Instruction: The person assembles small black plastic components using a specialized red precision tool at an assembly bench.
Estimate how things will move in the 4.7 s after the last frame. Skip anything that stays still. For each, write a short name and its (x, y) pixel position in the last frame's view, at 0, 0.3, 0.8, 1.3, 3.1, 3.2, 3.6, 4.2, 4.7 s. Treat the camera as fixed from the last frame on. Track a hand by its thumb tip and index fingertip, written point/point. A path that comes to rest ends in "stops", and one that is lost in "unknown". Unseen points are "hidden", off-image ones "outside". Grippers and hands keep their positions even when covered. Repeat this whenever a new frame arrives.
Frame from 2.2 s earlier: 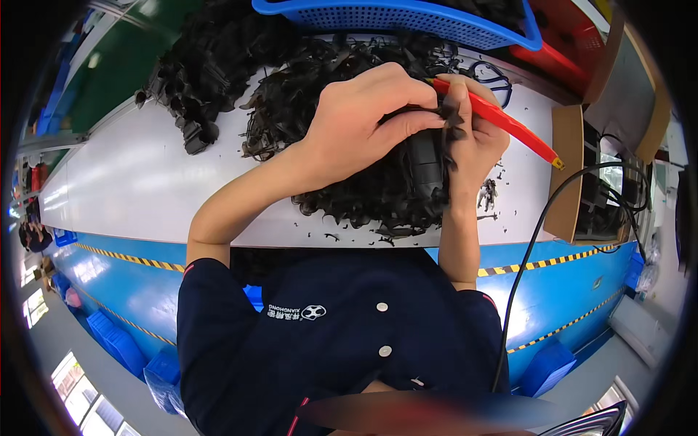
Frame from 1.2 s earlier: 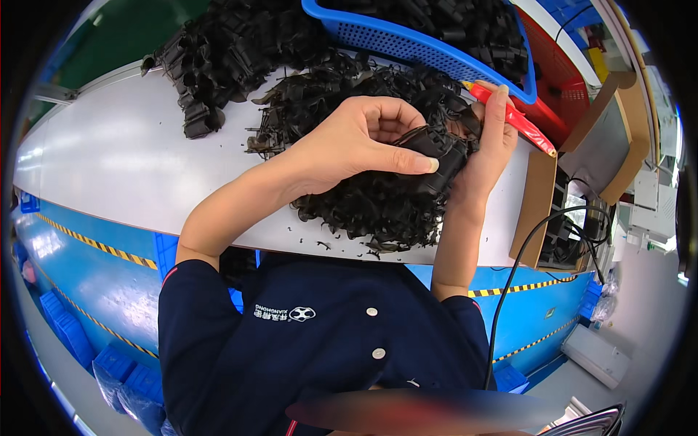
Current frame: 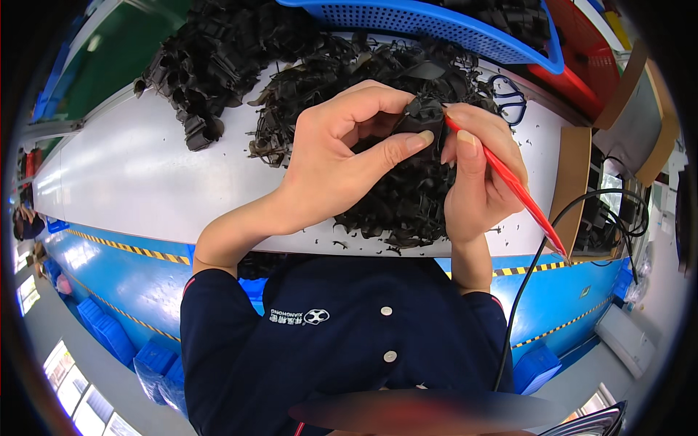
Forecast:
red precision tool: (508, 178) (528, 191) (510, 110) (526, 165) (515, 148) (515, 148) (522, 170) (519, 140) (526, 153)
black plastic component: (421, 125) (418, 148) (317, 111) (381, 159) (416, 125) (416, 125) (414, 130) (426, 124) (440, 140)
left hand: (420, 142)/(423, 108) (416, 125)/(426, 134) (285, 95)/(348, 65) (411, 236)/(388, 103) (409, 144)/(414, 102) (409, 144)/(414, 103) (411, 145)/(414, 114) (411, 135)/(427, 106) (413, 151)/(430, 125)
right hand: (449, 133)/(455, 118) (501, 126)/(501, 105) (468, 84)/(472, 85) (522, 152)/(487, 132) (516, 136)/(470, 125) (516, 137)/(471, 125) (476, 134)/(466, 123) (518, 118)/(473, 116) (483, 105)/(478, 98)

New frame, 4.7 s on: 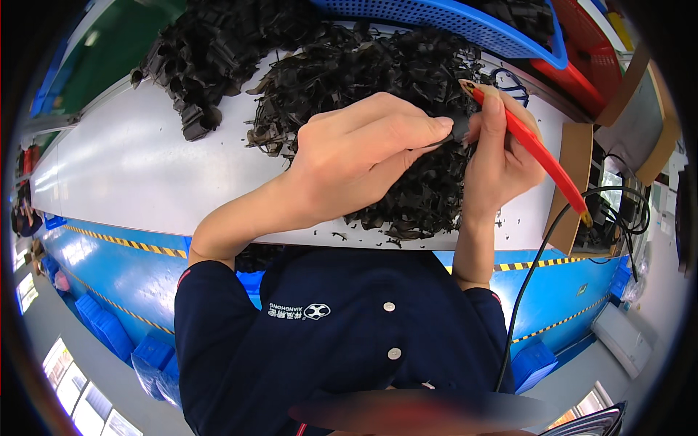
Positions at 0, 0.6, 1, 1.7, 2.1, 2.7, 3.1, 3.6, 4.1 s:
red precision tool: (531, 145) (491, 128) (493, 127) (514, 173) (525, 166) (528, 141) (515, 125) (517, 128) (512, 142)
black plastic component: (445, 130) (431, 116) (407, 93) hidden hidden hidden hidden hidden hidden
black plastic component: hidden hidden hidden hidden hidden (420, 90) (445, 125) (451, 150) (444, 152)
left hand: (417, 141)/(435, 114) (427, 150)/(431, 85) (403, 106)/(403, 75) outside outside (424, 106)/(426, 79) (456, 135)/(433, 99) (391, 67)/(380, 45) (444, 173)/(440, 143)
right hand: (488, 95)/(483, 89) (439, 87)/(452, 81) (453, 90)/(461, 87) (483, 123)/(484, 122) (490, 118)/(491, 116) (502, 108)/(494, 101) (483, 89)/(467, 79) (491, 92)/(475, 84) (475, 103)/(475, 90)

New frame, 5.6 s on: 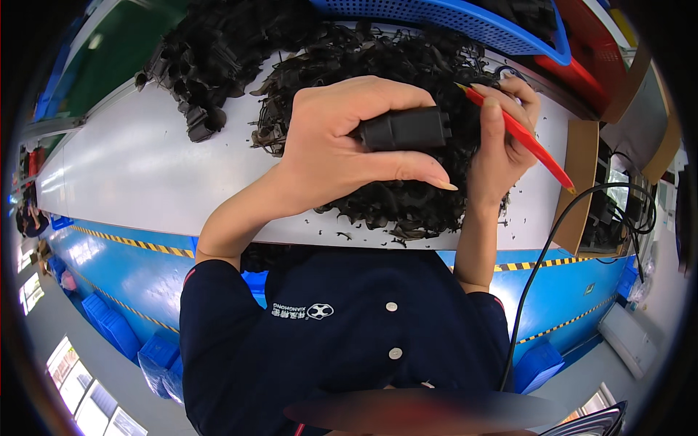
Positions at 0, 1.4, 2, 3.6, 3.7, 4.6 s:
black plastic component: (406, 130) (435, 115) (428, 111) (448, 132) (446, 131) (438, 132)
left hand: (429, 176)/(428, 110) (431, 131)/(420, 90) (423, 130)/(431, 91) (421, 143)/(446, 107) (421, 141)/(445, 105) (428, 158)/(433, 106)
right hand: (488, 98)/(489, 85) (516, 127)/(476, 115) (509, 115)/(469, 110) (538, 128)/(499, 127) (537, 129)/(498, 128) (464, 97)/(471, 94)

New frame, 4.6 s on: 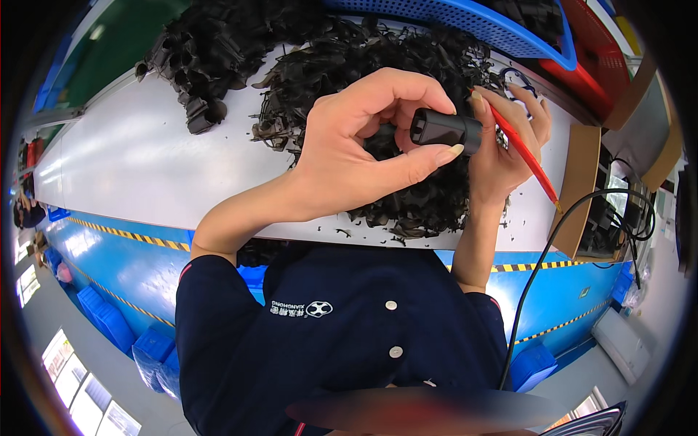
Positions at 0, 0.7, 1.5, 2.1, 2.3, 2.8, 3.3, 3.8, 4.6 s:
red precision tool: (518, 143) (519, 151) (517, 152) (515, 150) (514, 150) (514, 150) (513, 150) (514, 152) (506, 157)
black plastic component: (445, 131) (445, 135) (451, 148) (452, 150) (451, 151) (451, 149) (451, 147) (451, 148) (440, 138)
left hand: (434, 157)/(442, 105) (434, 160)/(443, 111) (437, 173)/(451, 126) (438, 173)/(453, 130) (439, 173)/(453, 131) (439, 172)/(451, 128) (439, 171)/(453, 128) (437, 171)/(450, 127) (433, 152)/(439, 119)

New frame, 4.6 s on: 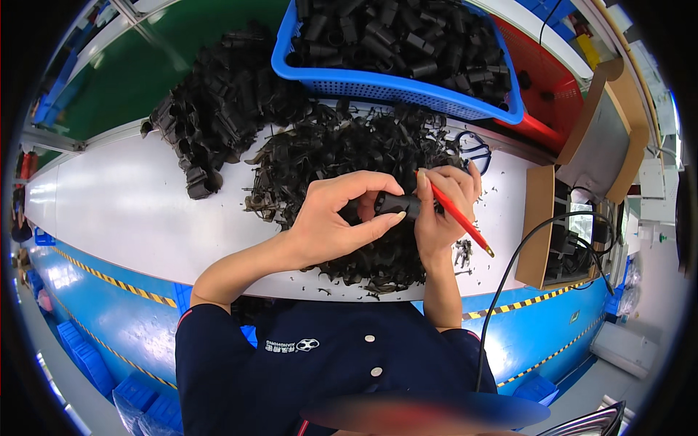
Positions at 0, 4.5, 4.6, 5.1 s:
red precision tool: (456, 213) (449, 213) (449, 211) (466, 192)
black plastic component: (397, 206) (397, 205) (391, 192) (389, 182)
left hand: (392, 218)/(395, 192) (394, 214)/(396, 189) (389, 211)/(389, 180) (388, 200)/(387, 170)
right hand: (418, 175)/(422, 173) (410, 176)/(415, 172) (410, 177)/(414, 173) (452, 188)/(433, 186)

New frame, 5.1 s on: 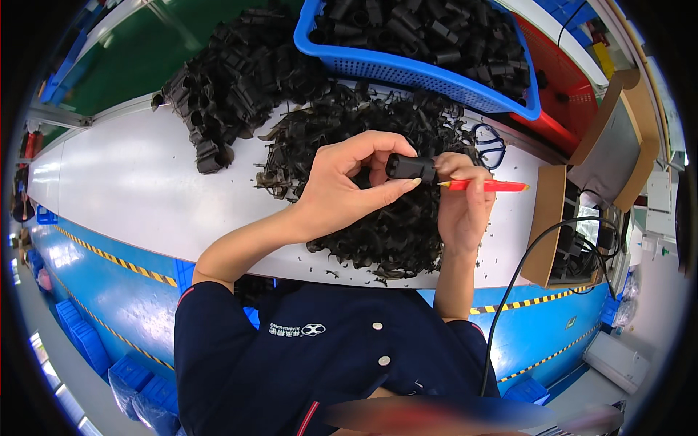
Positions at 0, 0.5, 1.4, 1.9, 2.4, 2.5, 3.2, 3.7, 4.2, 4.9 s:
red precision tool: (485, 185) (499, 182) (507, 187) (532, 189) (524, 184) (524, 182) (525, 198) (522, 191) (504, 193) (495, 189)
black plastic component: (411, 168) (387, 113) hidden hidden hidden hidden hidden hidden hidden hidden
black plastic component: hidden hidden hidden hidden hidden hidden (461, 204) (446, 197) (434, 216) (428, 192)
left hand: (408, 185)/(410, 155) (387, 124)/(378, 101) outside (483, 385)/(502, 371) (427, 153)/(427, 137) (426, 159)/(425, 141) (426, 161)/(422, 157) (394, 149)/(383, 143) (414, 159)/(409, 151) (426, 199)/(420, 187)
right hand: (472, 180)/(453, 176) (492, 165)/(473, 161) (499, 170)/(481, 166) (534, 172)/(519, 164) (523, 165)/(506, 157) (522, 163)/(505, 154) (514, 169)/(501, 158) (509, 166)/(491, 155) (498, 180)/(471, 165) (467, 159)/(460, 152)

